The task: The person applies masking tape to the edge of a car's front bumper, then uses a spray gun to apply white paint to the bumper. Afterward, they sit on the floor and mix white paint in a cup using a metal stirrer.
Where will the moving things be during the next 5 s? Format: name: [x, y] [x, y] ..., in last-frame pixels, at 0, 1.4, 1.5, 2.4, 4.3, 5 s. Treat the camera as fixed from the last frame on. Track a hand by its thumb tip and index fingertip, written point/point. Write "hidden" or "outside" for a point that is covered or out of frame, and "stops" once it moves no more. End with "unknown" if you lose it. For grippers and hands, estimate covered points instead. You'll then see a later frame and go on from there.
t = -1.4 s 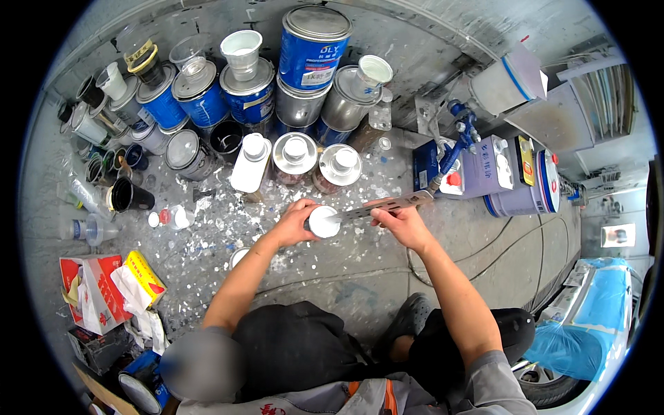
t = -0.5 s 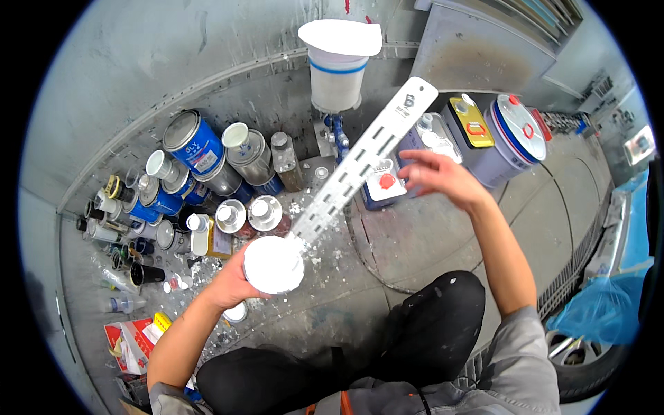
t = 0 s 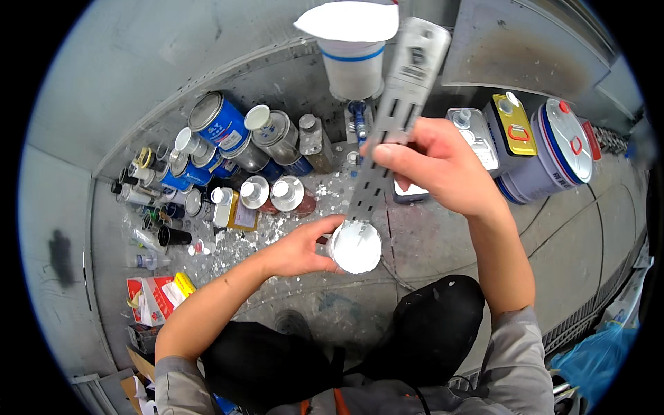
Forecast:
small cup of white paint: [354, 247] [326, 226] [335, 225] [366, 225] [319, 234] [353, 240]
slotted metal stirrer: [394, 124] [310, 111] [322, 109] [371, 113] [298, 116] [360, 133]
blue rectangular solvent can: [410, 191] [409, 187] [415, 197] [425, 262] [402, 169] [260, 203]
left hand: [342, 274]/[352, 221] [326, 256]/[325, 203] [334, 255]/[333, 202] [365, 256]/[363, 202] [324, 263]/[316, 212] [347, 263]/[351, 215]
right hand: [377, 154]/[370, 160] [409, 192]/[429, 157] [417, 206]/[429, 164] [445, 275]/[416, 221] [398, 177]/[424, 146] [342, 170]/[344, 157]

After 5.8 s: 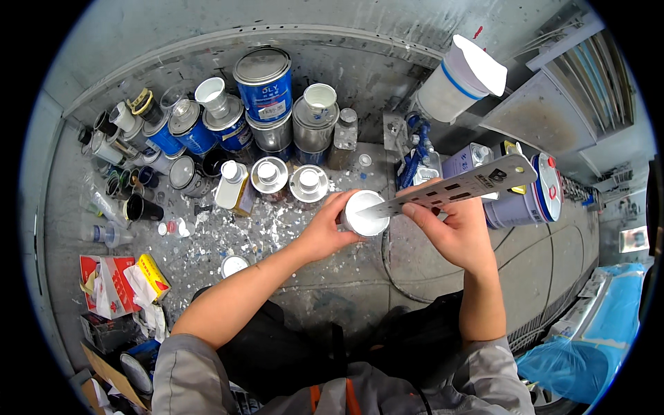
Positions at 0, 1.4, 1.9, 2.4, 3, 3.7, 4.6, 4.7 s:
small cup of white paint: [365, 214] [373, 200] [372, 209] [367, 204] [363, 197] stops
slotted metal stirrer: [448, 191] [457, 151] [456, 166] [448, 170] [446, 168] [444, 164] [454, 165] [446, 172]
left hand: [365, 243]/[364, 193] [367, 227]/[359, 185] [364, 238]/[363, 187] [361, 231]/[358, 184] [360, 226]/[354, 181] stops
right hand: [409, 211]/[404, 199] [415, 185]/[414, 178] [407, 198]/[405, 190] [399, 196]/[400, 193] [401, 191]/[402, 190] [398, 190]/[401, 190] [406, 183]/[408, 184] [402, 186]/[403, 184]

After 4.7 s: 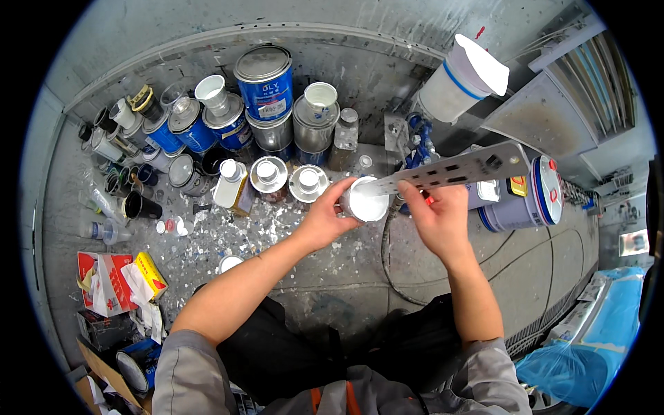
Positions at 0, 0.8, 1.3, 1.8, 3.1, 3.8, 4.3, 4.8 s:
small cup of white paint: [366, 199] [365, 199] [358, 191] [357, 189] [368, 203] [367, 200] stops
slotted metal stirrer: [448, 172] [452, 195] [447, 213] [450, 196] [444, 186] [445, 184] [453, 174] [445, 181]
right hand: [403, 186]/[404, 184] [417, 201]/[413, 191] [408, 215]/[403, 203] [411, 204]/[407, 195] [402, 202]/[399, 195] [401, 201]/[398, 193] [406, 195]/[406, 191] [403, 199]/[402, 196]

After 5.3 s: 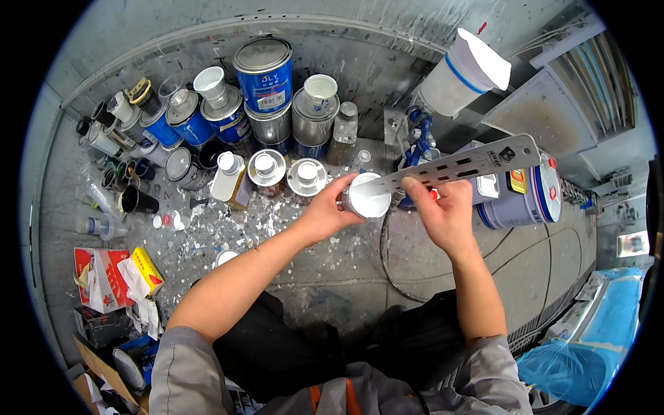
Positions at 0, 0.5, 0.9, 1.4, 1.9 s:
small cup of white paint: [367, 196] [363, 189] [364, 190] [363, 191] [355, 179]
slotted metal stirrer: [451, 168] [455, 171] [447, 180] [452, 189] [449, 198]
left hand: [363, 221]/[358, 174] [364, 219]/[356, 174] [361, 215]/[354, 170] [356, 211]/[355, 166] [352, 204]/[345, 161]
right hand: [407, 186]/[407, 184] [407, 187]/[408, 184] [403, 187]/[403, 182] [414, 190]/[411, 180] [400, 201]/[397, 191]

